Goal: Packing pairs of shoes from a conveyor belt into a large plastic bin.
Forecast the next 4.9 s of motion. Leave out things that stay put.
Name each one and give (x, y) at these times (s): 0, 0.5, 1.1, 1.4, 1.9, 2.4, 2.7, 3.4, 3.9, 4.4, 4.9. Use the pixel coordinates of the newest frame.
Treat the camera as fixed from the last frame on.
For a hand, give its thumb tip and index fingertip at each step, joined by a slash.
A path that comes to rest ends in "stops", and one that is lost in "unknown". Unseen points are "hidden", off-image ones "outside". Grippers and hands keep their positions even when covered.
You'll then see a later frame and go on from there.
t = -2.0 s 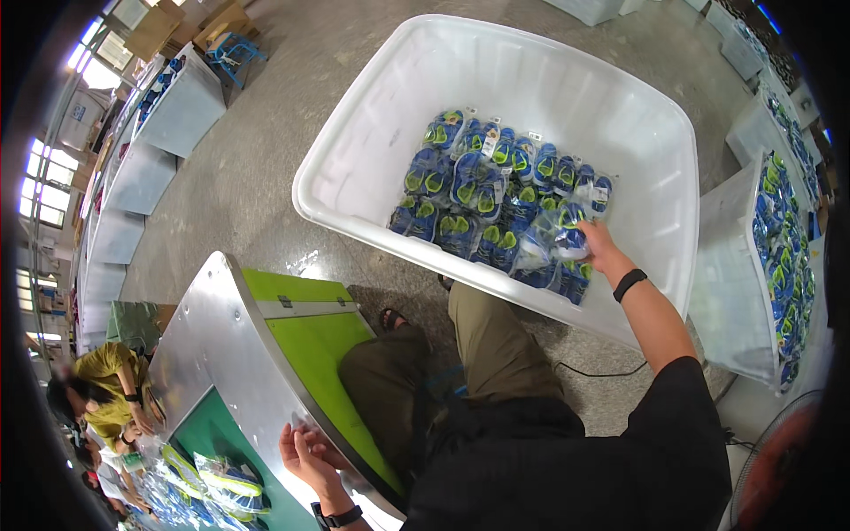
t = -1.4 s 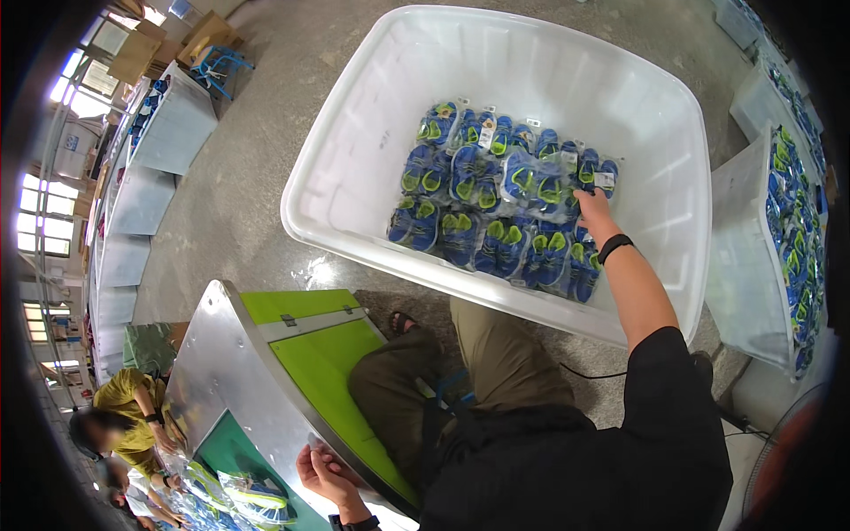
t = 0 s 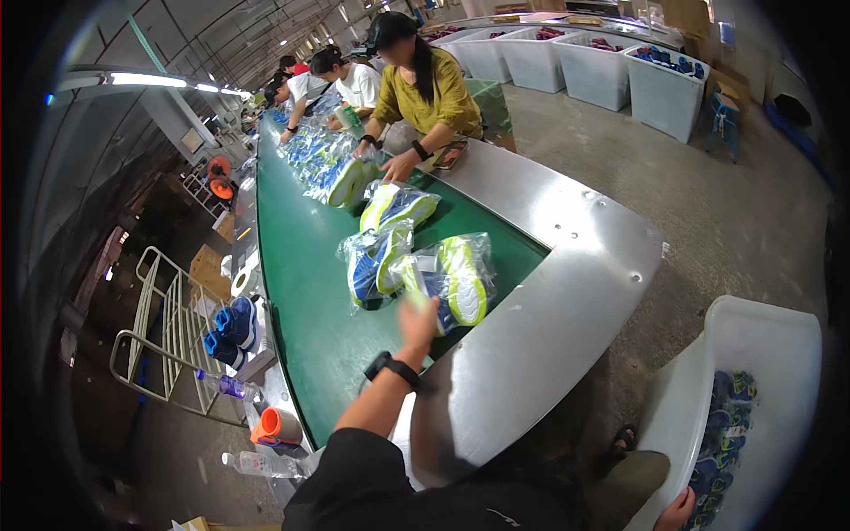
bagged pair of blue and lime shoes: (449, 279) (508, 326) (562, 362) (595, 391) (605, 412) (659, 470) (714, 508) (685, 517) stops
bagged pair of blue and lime shoes: (376, 263) (376, 263) (376, 263) (376, 263) (376, 263) (376, 263) (376, 263) hidden hidden (403, 288) (419, 300)
left hand: (437, 299)/(425, 299) (465, 333)/(456, 315) (526, 369)/(540, 340) (567, 408)/(572, 359) (593, 412)/(592, 370) (609, 449)/(620, 426) (582, 409)/(588, 401) (555, 376)/(562, 370) (497, 316)/(496, 303) (401, 280)/(380, 261) (405, 304)/(404, 298)
right hand: (686, 490)/(689, 486) (686, 496)/(691, 492) (665, 464)/(671, 453) (623, 444)/(635, 423) (637, 462)/(645, 439) (679, 502)/(686, 485) outside (663, 530)/(667, 525) (663, 504)/(679, 497) stops

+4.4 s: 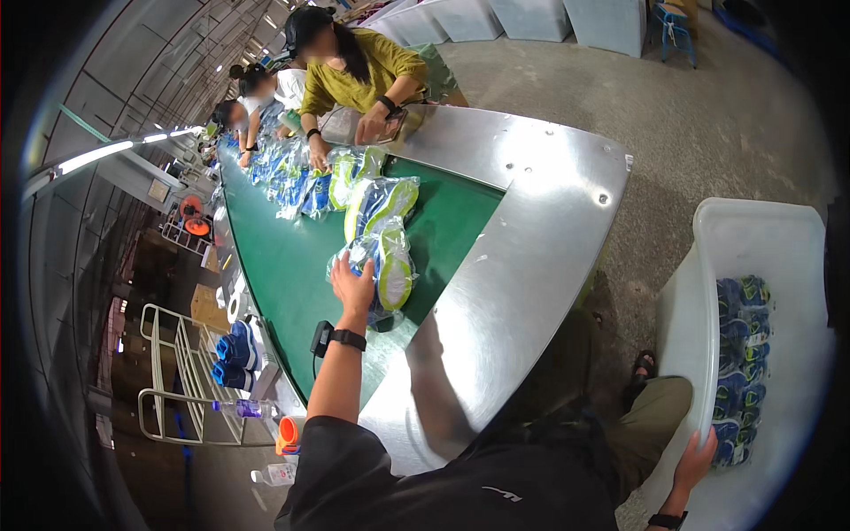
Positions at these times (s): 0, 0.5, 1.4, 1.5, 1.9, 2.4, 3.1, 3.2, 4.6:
bagged pair of blue and lime shoes: (377, 269) (396, 277) (469, 282) (493, 282) (591, 326) (711, 390) (718, 464) stops
bagged pair of blue and lime shoes: (381, 206) (381, 206) (381, 206) (381, 206) (381, 206) (381, 206) (381, 206) (381, 206) (426, 230)
left hand: (371, 263)/(346, 251) (381, 285)/(380, 279) (437, 297)/(417, 272) (455, 296)/(455, 267) (555, 334)/(575, 306) (558, 317)/(557, 284) (527, 285)/(528, 277) (528, 286)/(528, 278) (406, 241)/(376, 237)
right hand: (700, 436)/(713, 427) (698, 436)/(715, 425) (698, 437)/(715, 425) (701, 421)/(720, 408) (657, 396)/(674, 357) (738, 431)/(743, 412) (692, 480)/(695, 479) (691, 480)/(694, 479) (707, 403)/(722, 391)

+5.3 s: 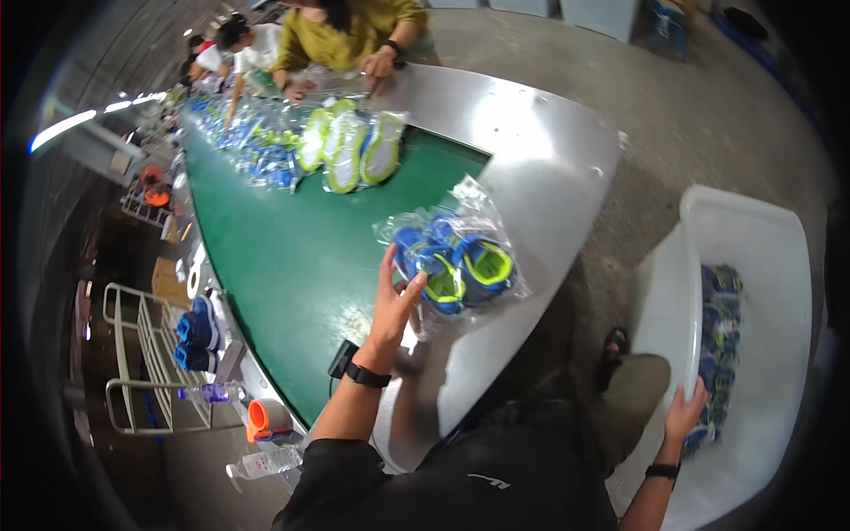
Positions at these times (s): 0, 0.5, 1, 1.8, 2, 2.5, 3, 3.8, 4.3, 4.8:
bagged pair of blue and lime shoes: (454, 255) (578, 307) (638, 357) (732, 431) (685, 453) stops
bagged pair of blue and lime shoes: (365, 150) (365, 150) (365, 150) (365, 150) (365, 150) (365, 150) (365, 150) (391, 164) (455, 259) (504, 267)
left hand: (421, 278)/(395, 247) (525, 305)/(535, 266) (566, 365)/(579, 281) (506, 263)/(502, 242) (505, 263)/(503, 246) (508, 269)/(508, 259) (435, 217)/(424, 194) (387, 184)/(355, 180) (406, 272)/(393, 254) (459, 281)/(459, 255)
right hand: (684, 390)/(700, 378) (670, 374)/(676, 347) (628, 403)/(665, 351) (733, 445)/(737, 437) (675, 480)/(678, 480) (677, 430)/(685, 422) (685, 392)/(688, 390) (685, 390)/(687, 389) (689, 392)/(690, 390) (679, 373)/(693, 363)

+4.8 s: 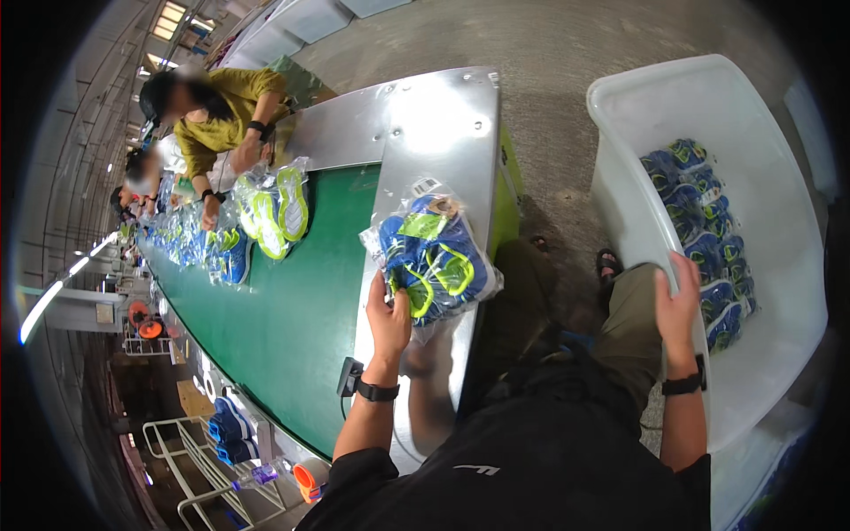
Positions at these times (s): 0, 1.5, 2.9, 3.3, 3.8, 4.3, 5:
bagged pair of blue and lime shoes: (433, 259) (485, 265) (659, 238) (734, 263) (711, 303) stops
bagged pair of blue and lime shoes: (276, 210) (276, 210) (276, 210) (276, 210) (276, 210) (330, 203) (361, 228)
left hand: (400, 291)/(391, 268) (475, 288)/(445, 246) (462, 253)/(461, 233) (430, 248)/(424, 232) (434, 248)/(433, 236) (355, 225)/(335, 214) (366, 279)/(338, 265)
right hand: (664, 272)/(674, 254) (537, 221)/(531, 206) (693, 236)/(681, 214) (746, 273)/(744, 269) (719, 303)/(717, 305) (680, 261)/(685, 254) (683, 259)/(687, 252)

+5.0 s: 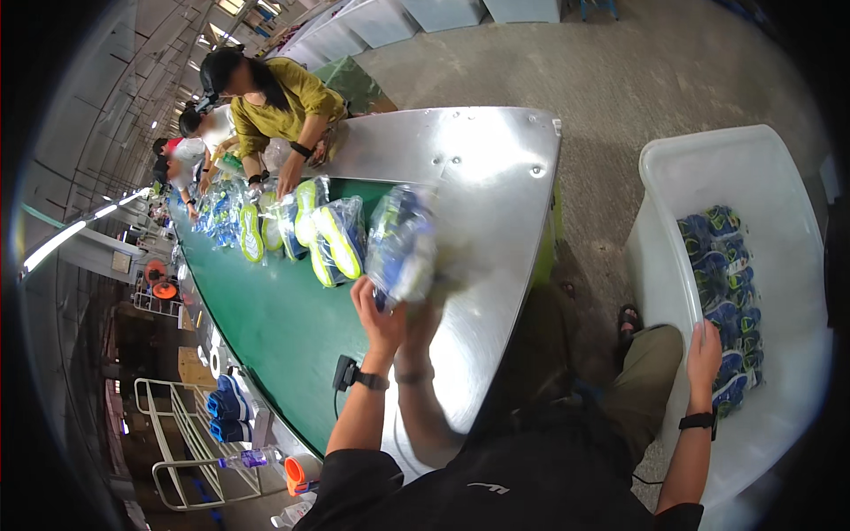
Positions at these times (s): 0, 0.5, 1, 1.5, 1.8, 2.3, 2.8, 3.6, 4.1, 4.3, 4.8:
bagged pair of blue and lime shoes: (401, 246) (428, 297) (469, 294) (504, 311) (570, 307) (745, 288) (703, 318) hidden hidden hidden hidden
bagged pair of blue and lime shoes: (337, 242) (337, 242) (337, 242) (337, 242) (337, 242) (337, 242) (337, 242) (337, 242) (365, 258) (363, 289) (432, 326)
left hand: (400, 297)/(376, 279) (388, 301)/(377, 285) (432, 316)/(423, 283) (465, 329)/(464, 292) (480, 305)/(484, 285) (470, 303)/(472, 293) (457, 299)/(461, 296) (416, 264)/(404, 244) (356, 270)/(338, 273) (362, 311)/(335, 305) (391, 334)/(388, 307)
right hand: (700, 326)/(705, 320) (704, 325)/(708, 319) (564, 326)/(572, 297) (528, 343)/(552, 289) (619, 298)/(611, 271) (772, 298)/(769, 293) (711, 334)/(713, 341) (698, 326)/(707, 312) (702, 319)/(705, 311) (707, 321)/(708, 316) (709, 321)/(711, 315)

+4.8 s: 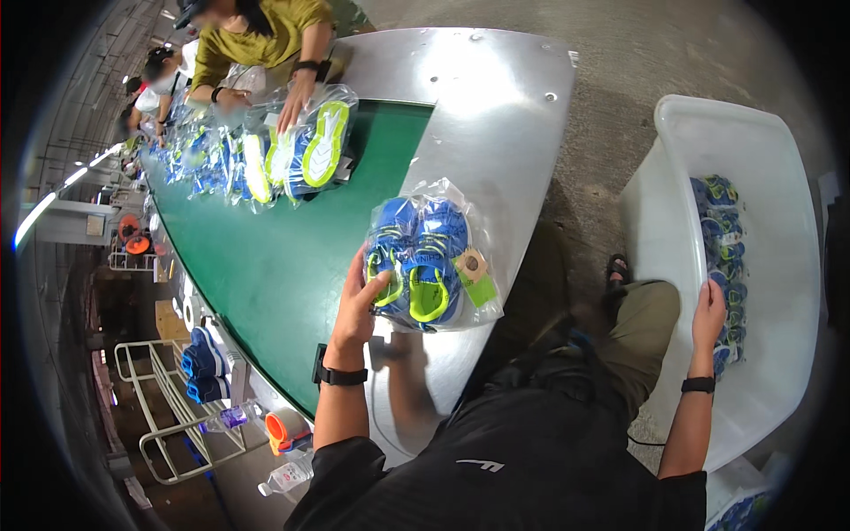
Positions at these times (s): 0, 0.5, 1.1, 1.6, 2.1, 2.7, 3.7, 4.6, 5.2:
bagged pair of blue and lime shoes: (425, 262) (469, 235) (487, 233) (567, 238) (748, 226) (685, 276) hidden hidden hidden
bagged pair of blue and lime shoes: (311, 143) (311, 143) (311, 143) (311, 143) (311, 143) (311, 143) (374, 156) (494, 243) (659, 254)
left hand: (377, 271)/(373, 240) (441, 248)/(419, 213) (449, 244)/(432, 215) (452, 235)/(457, 218) (448, 227)/(444, 216) (445, 231)/(443, 224) (354, 187)/(346, 184) (457, 243)/(436, 207) (504, 222)/(507, 205)
right hand: (708, 285)/(709, 280) (525, 268)/(537, 231) (555, 258)/(548, 230) (592, 238)/(586, 208) (763, 245)/(759, 241) (684, 259)/(680, 261) (695, 257)/(701, 249) (648, 254)/(655, 236) (706, 259)/(688, 230)

